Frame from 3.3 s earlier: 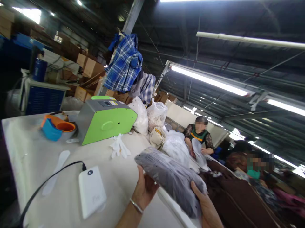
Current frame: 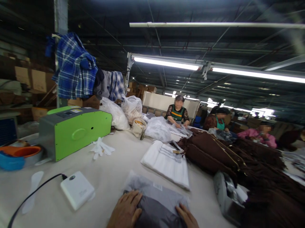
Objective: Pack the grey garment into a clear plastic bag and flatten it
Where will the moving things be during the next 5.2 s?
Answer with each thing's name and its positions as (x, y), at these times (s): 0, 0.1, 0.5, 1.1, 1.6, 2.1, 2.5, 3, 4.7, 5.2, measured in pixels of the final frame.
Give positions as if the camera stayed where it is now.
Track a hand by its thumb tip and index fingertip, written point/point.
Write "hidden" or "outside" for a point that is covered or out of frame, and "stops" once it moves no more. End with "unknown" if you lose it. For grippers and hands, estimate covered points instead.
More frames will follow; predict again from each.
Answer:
grey garment in a clear plastic bag: (155, 204) (155, 210) (155, 218) (148, 217) (152, 198) (156, 195) (156, 198) (151, 199) (145, 205) (147, 202)
left hand: (138, 211)/(143, 195) (138, 210)/(143, 195) (134, 217)/(138, 204) outside/(147, 219) (136, 202)/(138, 197) (137, 186)/(137, 194) (133, 187)/(136, 192) (141, 198)/(142, 203) (163, 212)/(165, 212) (167, 210)/(167, 210)

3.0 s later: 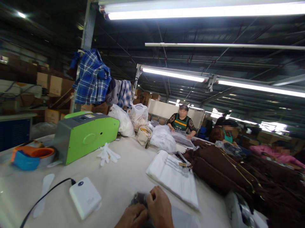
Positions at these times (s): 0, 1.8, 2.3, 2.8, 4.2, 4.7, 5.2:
grey garment in a clear plastic bag: (160, 215) (151, 223) (153, 219) outside (158, 223) (160, 205) (163, 215)
left hand: (150, 213)/(151, 219) outside outside outside unknown
right hand: (153, 197)/(150, 200) (175, 213)/(172, 214) unknown

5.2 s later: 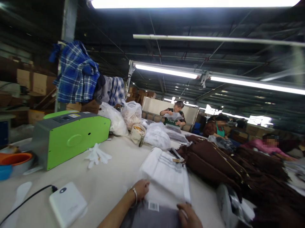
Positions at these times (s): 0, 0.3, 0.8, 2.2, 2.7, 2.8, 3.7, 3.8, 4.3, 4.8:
grey garment in a clear plastic bag: (155, 214) (154, 225) (156, 208) (154, 213) (153, 214) (152, 214) (152, 214) (152, 213) (153, 216) outside
left hand: (146, 190)/(150, 189) (150, 193)/(153, 191) (173, 177)/(170, 179) (172, 187)/(174, 182) (169, 188)/(170, 184) (168, 187)/(171, 184) (170, 183)/(173, 180) (169, 183)/(173, 179) (172, 183)/(173, 180) (148, 179)/(147, 171)
right hand: (181, 209)/(177, 203) (183, 194)/(188, 186) (173, 184)/(171, 183) (172, 192)/(172, 200) (172, 194)/(172, 203) (172, 194)/(173, 203) (174, 190)/(175, 200) (174, 190)/(175, 198) (175, 191)/(176, 199) (179, 190)/(180, 192)

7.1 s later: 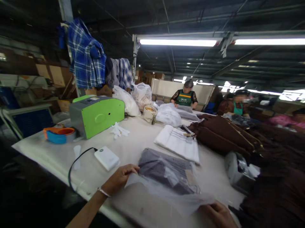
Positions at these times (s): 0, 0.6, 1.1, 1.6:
left hand: (134, 176)/(138, 177) (133, 217)/(141, 194) (146, 211)/(145, 210) (145, 204)/(143, 203)

